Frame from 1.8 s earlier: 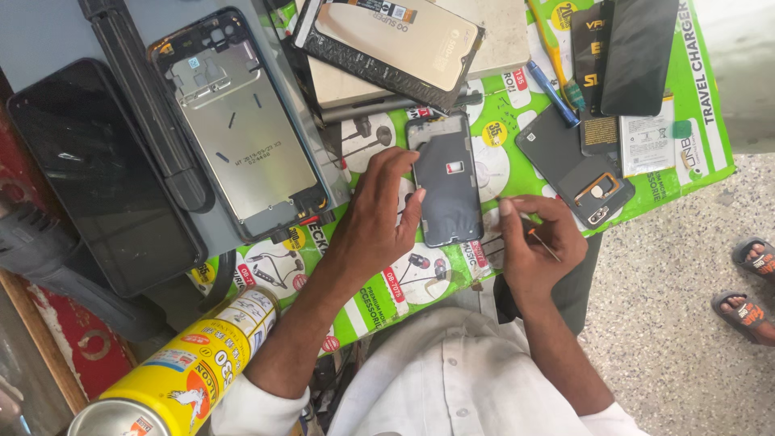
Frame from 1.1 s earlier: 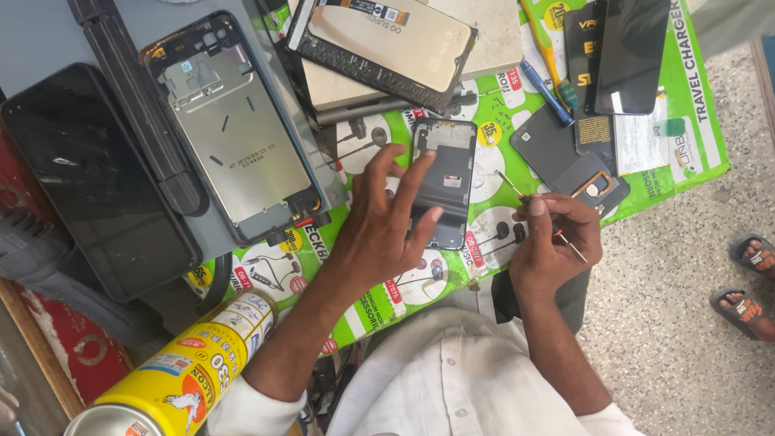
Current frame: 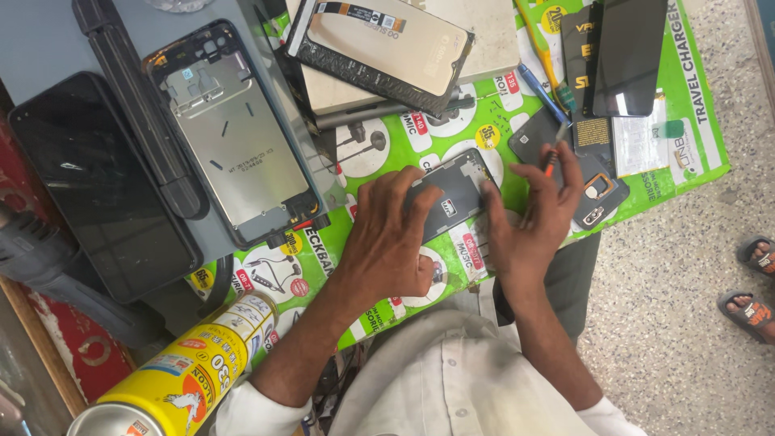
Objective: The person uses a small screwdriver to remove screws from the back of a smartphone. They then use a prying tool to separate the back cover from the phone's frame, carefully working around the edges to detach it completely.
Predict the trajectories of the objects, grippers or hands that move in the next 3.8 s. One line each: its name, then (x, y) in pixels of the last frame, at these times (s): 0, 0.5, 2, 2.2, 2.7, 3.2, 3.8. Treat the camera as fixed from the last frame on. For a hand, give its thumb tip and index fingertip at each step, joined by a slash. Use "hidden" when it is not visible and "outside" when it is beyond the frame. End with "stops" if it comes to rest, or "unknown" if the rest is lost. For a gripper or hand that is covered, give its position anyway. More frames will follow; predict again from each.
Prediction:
orange-handled metal prying tool: (551, 163) (551, 220) (516, 245) (516, 246) (523, 246) (514, 226) (502, 214)
left hand: (414, 251)/(434, 187) (437, 240)/(452, 188) (447, 235)/(452, 188) (448, 235)/(452, 189) (448, 235)/(453, 187) (447, 240)/(451, 190) (446, 240)/(447, 184)
right hand: (486, 186)/(515, 171) (536, 209)/(549, 204) (500, 230)/(513, 232) (500, 229)/(513, 233) (504, 226)/(520, 229) (493, 203)/(507, 206) (485, 199)/(497, 198)

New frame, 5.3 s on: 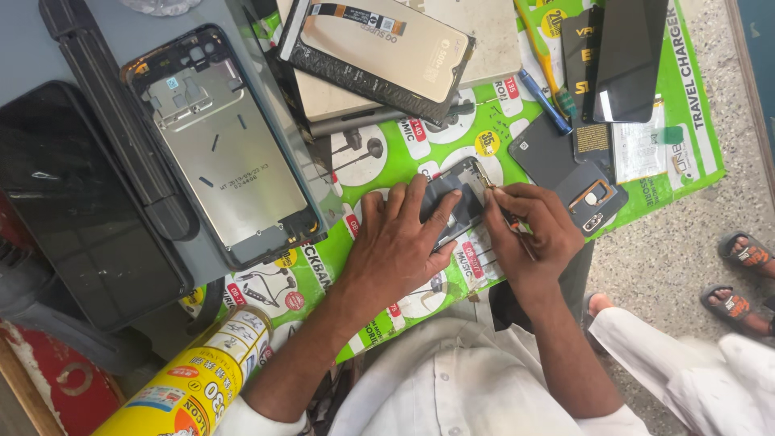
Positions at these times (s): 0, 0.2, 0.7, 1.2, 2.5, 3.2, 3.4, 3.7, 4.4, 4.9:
dark grey phone frame: (441, 212) (442, 210) (441, 211) (442, 212) (444, 214) (447, 218) (451, 219) (453, 219) (452, 222) (473, 238)
orange-handled metal prying tool: (507, 216) (523, 240) (525, 207) (557, 212) (505, 210) (624, 135) (599, 173) (544, 209) (608, 179) (574, 235)
left hand: (452, 248)/(453, 192) (452, 245)/(452, 190) (451, 252)/(455, 193) (450, 247)/(452, 191) (436, 236)/(458, 195) (444, 244)/(463, 199) (448, 239)/(458, 193) (446, 236)/(465, 205) (450, 247)/(457, 196) (464, 246)/(471, 219)
right hand: (489, 201)/(500, 198) (502, 222)/(514, 214) (507, 190)/(519, 191) (540, 192)/(550, 193) (482, 173)/(496, 161) (603, 84)/(605, 79) (567, 137)/(567, 114) (498, 178)/(505, 160) (576, 141)/(605, 126) (534, 222)/(522, 210)

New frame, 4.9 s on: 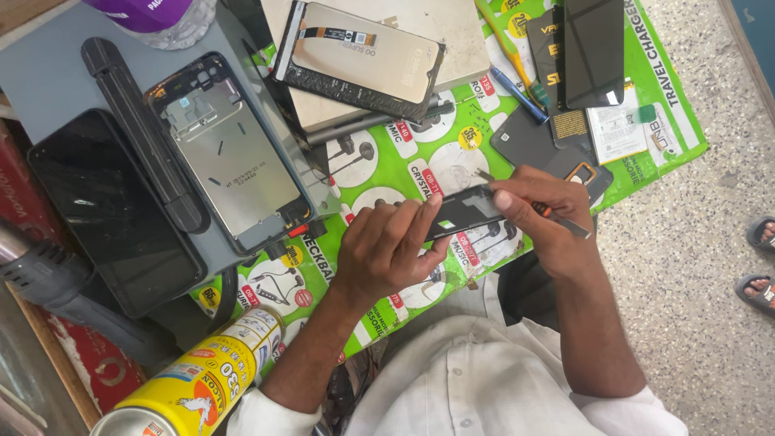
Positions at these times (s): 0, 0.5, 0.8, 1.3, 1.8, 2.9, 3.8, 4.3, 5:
dark grey phone frame: (446, 218) (433, 207) stops
orange-handled metal prying tool: (538, 207) (568, 172) (591, 168) (542, 209) (514, 206) (512, 204) (517, 204) (521, 191) (498, 204)
left hand: (440, 228)/(435, 195) (435, 237)/(425, 173) (443, 239)/(423, 173) (441, 245)/(436, 193) stops
right hand: (499, 199)/(490, 191) (565, 155)/(539, 154) (600, 174)/(598, 158) (540, 196)/(538, 192) (494, 195)/(505, 188) (494, 193)/(501, 189) (495, 189)/(502, 184) (493, 180)/(499, 174) (478, 191)/(485, 188)

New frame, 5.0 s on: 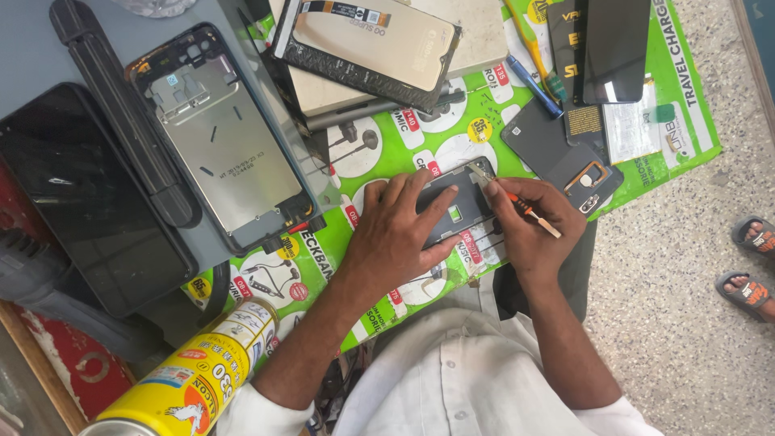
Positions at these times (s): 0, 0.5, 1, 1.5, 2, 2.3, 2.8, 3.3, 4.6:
right hand: (496, 187)/(503, 184) (480, 194)/(488, 187) (500, 184)/(507, 185) (484, 193)/(492, 190) (483, 193)/(494, 191) (493, 188)/(503, 187) stops

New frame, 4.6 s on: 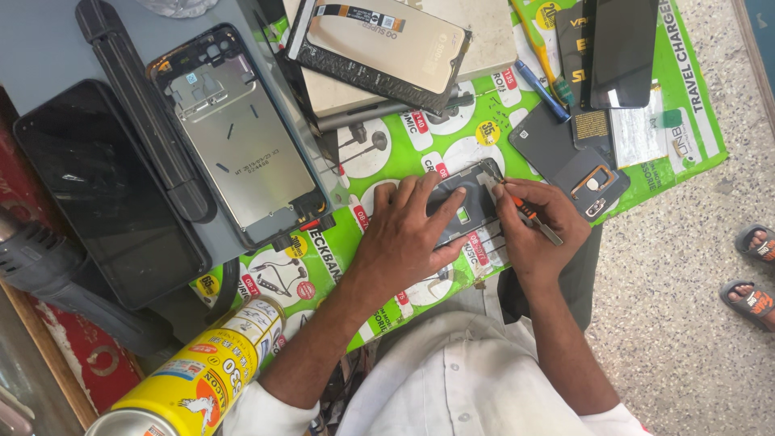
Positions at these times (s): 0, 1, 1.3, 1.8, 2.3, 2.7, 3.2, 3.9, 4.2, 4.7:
orange-handled metal prying tool: (523, 208) (502, 219) (503, 220) (506, 217) (508, 217) (511, 213) (507, 217) (507, 216) (509, 217) (497, 222)
right hand: (501, 190)/(512, 190) (486, 204)/(498, 199) (486, 204)/(497, 201) (486, 202)/(497, 202) (489, 201)/(499, 200) (488, 203)/(496, 199) (485, 205)/(493, 200) (493, 200)/(503, 200) (494, 199)/(505, 199) (482, 208)/(493, 203)

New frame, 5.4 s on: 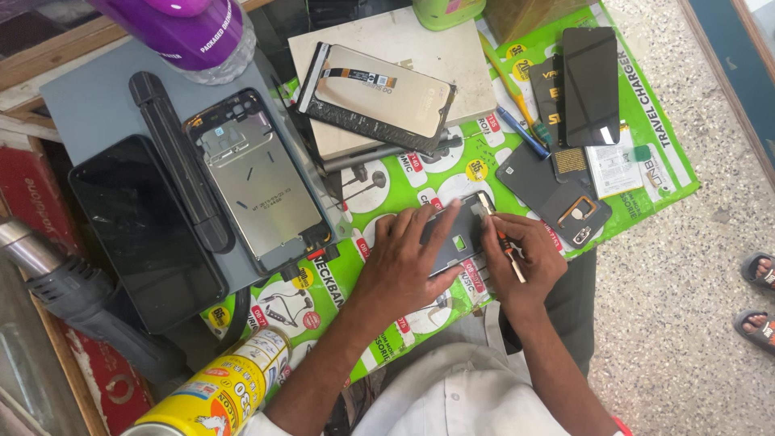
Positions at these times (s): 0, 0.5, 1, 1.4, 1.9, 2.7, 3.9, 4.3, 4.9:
dark grey phone frame: (448, 237) (463, 230) (463, 228) (461, 228) (455, 231) (444, 233) stops
orange-handled metal prying tool: (503, 240) (495, 238) (482, 247) (470, 257) (538, 232) (499, 262) (536, 241) (530, 247) (544, 245)
left hand: (459, 275)/(453, 203) (456, 284)/(424, 186) (454, 282)/(418, 181) (452, 279)/(415, 182) (423, 271)/(447, 225) (444, 242)/(441, 233) (461, 274)/(459, 212) (459, 276)/(456, 222) (434, 273)/(461, 226)
right hand: (486, 224)/(494, 222) (475, 226)/(485, 223) (464, 237)/(472, 236) (456, 250)/(463, 242) (517, 214)/(523, 211) (479, 266)/(488, 255) (517, 238)/(525, 231) (507, 241)/(515, 234) (513, 240)/(516, 227)

